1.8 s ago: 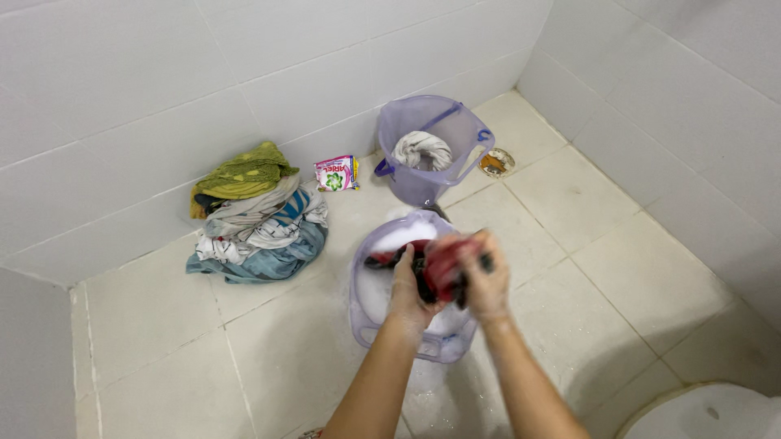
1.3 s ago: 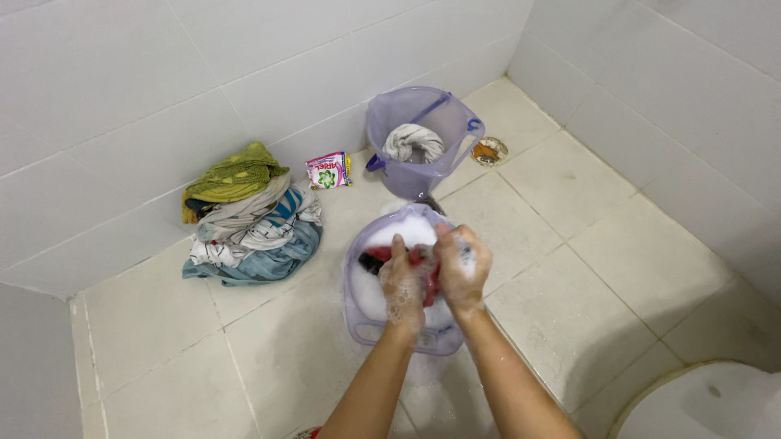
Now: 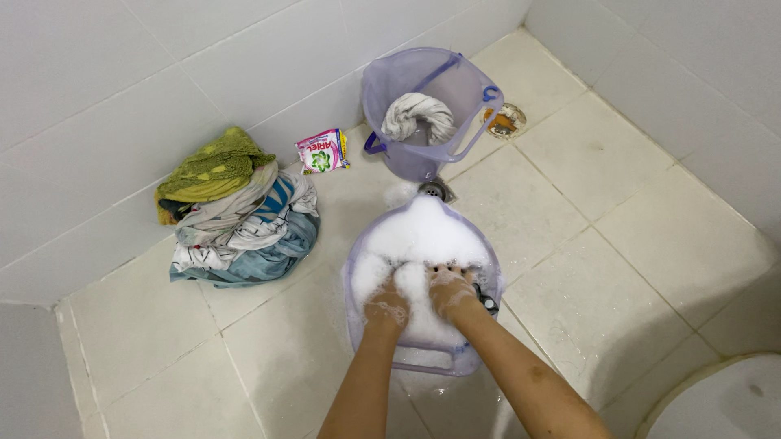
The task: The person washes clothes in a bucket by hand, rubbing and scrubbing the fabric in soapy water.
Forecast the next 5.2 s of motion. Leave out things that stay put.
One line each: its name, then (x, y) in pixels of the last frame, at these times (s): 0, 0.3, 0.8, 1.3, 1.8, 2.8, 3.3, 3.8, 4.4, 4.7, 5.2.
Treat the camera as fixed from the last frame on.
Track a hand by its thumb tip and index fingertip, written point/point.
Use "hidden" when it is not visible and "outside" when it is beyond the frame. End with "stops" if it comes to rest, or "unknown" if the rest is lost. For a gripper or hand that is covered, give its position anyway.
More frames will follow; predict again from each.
gray and red garment with black trim: (483, 299) (479, 300) (463, 298) (441, 294) (419, 278) (453, 288) (425, 290) (426, 292) (418, 308) (427, 318) (416, 273)
left hand: (403, 297)/(390, 276) (402, 315)/(399, 312) (405, 291)/(404, 285) (358, 295)/(354, 292) (313, 258)/(338, 248) (447, 283)/(446, 294) (400, 253)/(410, 252) (385, 242)/(408, 251) (387, 255)/(377, 243) (408, 265)/(414, 232) (420, 270)/(420, 292)
right hand: (437, 294)/(431, 266) (436, 302)/(433, 278) (444, 315)/(440, 294) (511, 312)/(468, 248) (541, 217)/(516, 208) (441, 226)/(452, 245) (442, 318)/(432, 294) (430, 317)/(423, 290) (405, 254)/(419, 278) (395, 269)/(398, 267) (426, 324)/(417, 272)

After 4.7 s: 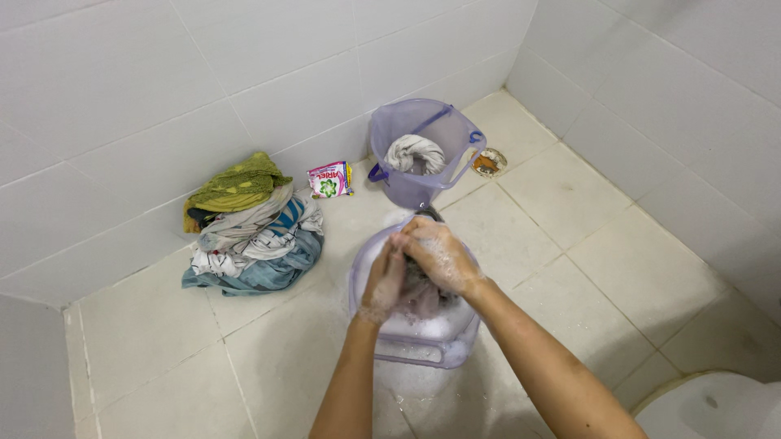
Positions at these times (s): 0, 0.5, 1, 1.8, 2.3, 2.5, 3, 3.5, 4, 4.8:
gray and red garment with black trim: (419, 288) (411, 265) (393, 275) (421, 287) (422, 277) (420, 278) (421, 282) (406, 281) (390, 277) (393, 292)
left hand: (405, 244)/(410, 226) (414, 263)/(414, 285) (355, 237)/(371, 249) (367, 255)/(399, 258) (414, 254)/(415, 268) (406, 274)/(389, 282) (430, 277)/(419, 266) (401, 249)/(398, 260) (319, 228)/(331, 236) (364, 256)/(387, 250)
right hand: (395, 242)/(397, 247) (418, 302)/(412, 264) (438, 309)/(433, 300) (397, 272)/(394, 283) (433, 223)/(425, 242) (428, 243)/(429, 238) (435, 266)/(427, 250) (429, 273)/(428, 250) (454, 267)/(450, 271) (404, 280)/(398, 296)

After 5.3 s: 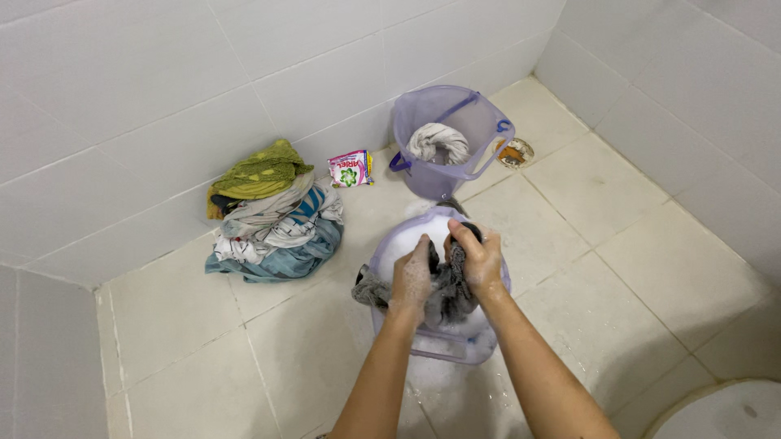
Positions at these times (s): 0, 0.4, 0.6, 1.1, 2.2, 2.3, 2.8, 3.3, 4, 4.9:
gray and red garment with black trim: (442, 285) (437, 275) (456, 269) (456, 246) (454, 259) (453, 253) (433, 266) (433, 275) (454, 268) (447, 264)
left hand: (422, 238)/(438, 253) (388, 232)/(385, 242) (408, 253)/(389, 251) (444, 242)/(442, 233) (421, 258)/(419, 247) (435, 267)/(427, 256) (389, 241)/(402, 240) (404, 229)/(412, 229) (428, 236)/(417, 232) (371, 231)/(366, 222)
right hand: (460, 222)/(453, 246) (487, 230)/(486, 260) (517, 211)/(482, 225) (487, 183)/(454, 197) (497, 218)/(468, 211) (483, 210)/(457, 201) (418, 242)/(444, 204) (441, 252)/(448, 244) (481, 238)/(452, 233) (508, 212)/(494, 218)

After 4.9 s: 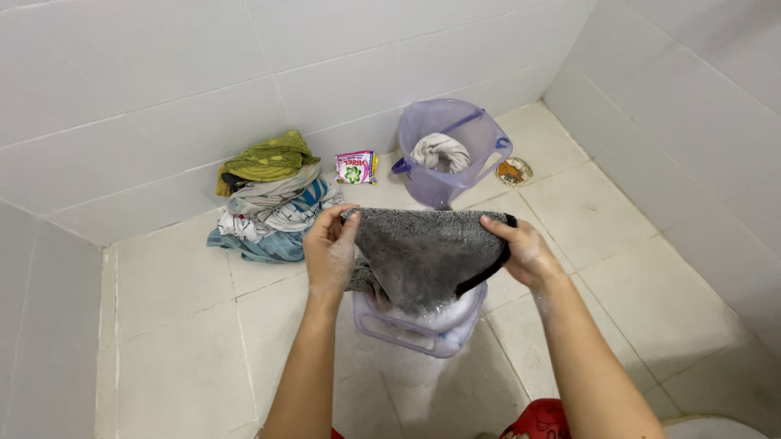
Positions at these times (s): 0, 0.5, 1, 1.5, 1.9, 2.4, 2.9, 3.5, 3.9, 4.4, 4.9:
gray and red garment with black trim: (425, 256) (419, 270) (410, 277) (376, 290) (397, 303) (423, 320) (422, 262) (433, 233) (418, 268) (453, 274) (456, 255)
left hand: (357, 215)/(355, 208) (366, 245)/(360, 242) (407, 293)/(399, 281) (400, 314)/(403, 299) (403, 319)/(400, 306) (401, 307)/(391, 294) (383, 240)/(362, 229) (367, 178)/(366, 177) (391, 223)/(412, 217) (448, 236)/(447, 243) (448, 223)/(442, 224)
right hand: (487, 216)/(474, 221) (465, 243)/(476, 250) (445, 300)/(436, 251) (445, 310)/(440, 290) (443, 316)/(440, 302) (445, 303)/(442, 293) (466, 264)/(464, 235) (494, 193)/(486, 172) (420, 255)/(412, 256) (456, 224)/(453, 239) (465, 250)/(468, 231)

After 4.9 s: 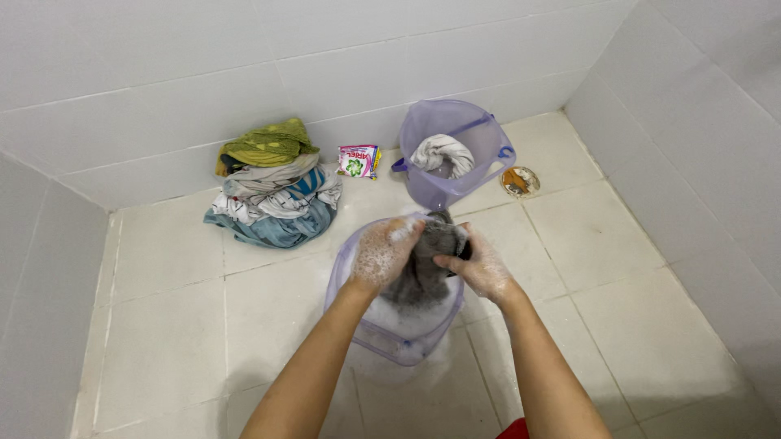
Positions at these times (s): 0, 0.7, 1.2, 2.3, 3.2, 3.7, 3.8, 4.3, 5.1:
gray and red garment with black trim: (426, 262) (432, 263) (397, 243) (398, 268) (401, 270) (389, 280) (391, 280) (399, 281) (415, 284)
left hand: (419, 228)/(417, 229) (441, 247)/(424, 251) (396, 181)/(391, 210) (371, 252)/(403, 248) (349, 257)/(317, 246) (389, 318)/(384, 280) (388, 322)/(383, 291) (388, 331)/(381, 320) (407, 243)/(410, 244)
right hand: (437, 258)/(444, 238) (437, 241)/(439, 210) (410, 309)/(409, 285) (381, 268)/(393, 272) (439, 247)/(455, 229) (409, 302)/(399, 280) (408, 305)/(399, 285) (411, 328)/(405, 314) (420, 268)/(412, 264)

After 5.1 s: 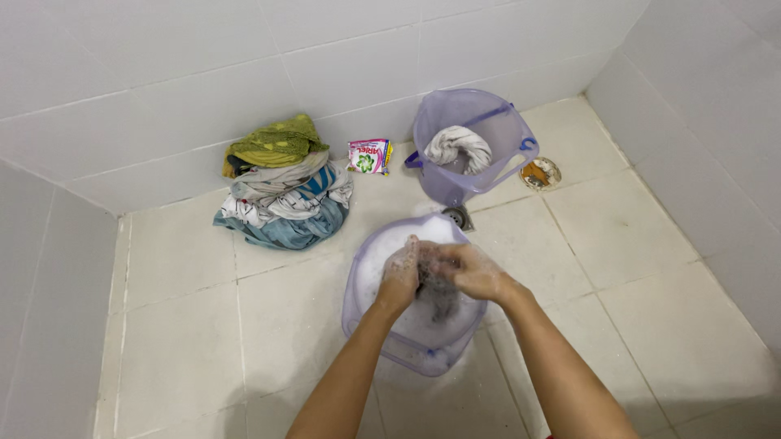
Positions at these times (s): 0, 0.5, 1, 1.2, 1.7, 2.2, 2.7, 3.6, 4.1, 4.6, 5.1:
gray and red garment with black trim: (434, 288) (429, 293) (412, 291) (397, 284) (421, 254) (418, 287) (435, 285) (440, 284) (404, 254) (423, 265) (427, 302)
left hand: (426, 246)/(428, 245) (417, 266)/(419, 267) (406, 253)/(409, 255) (366, 240)/(367, 246) (348, 238)/(359, 230) (410, 244)/(428, 241) (394, 258)/(404, 255) (455, 261)/(451, 245) (359, 197)/(381, 187) (375, 250)/(396, 235) (413, 266)/(453, 273)
right hand: (439, 271)/(430, 266) (435, 270)/(430, 251) (435, 322)/(435, 284) (444, 309)/(447, 278) (504, 210)/(485, 201) (411, 269)/(422, 272) (465, 230)/(462, 240) (458, 281)/(452, 256) (457, 287)/(455, 277) (454, 246)/(445, 240) (437, 244)/(443, 270)

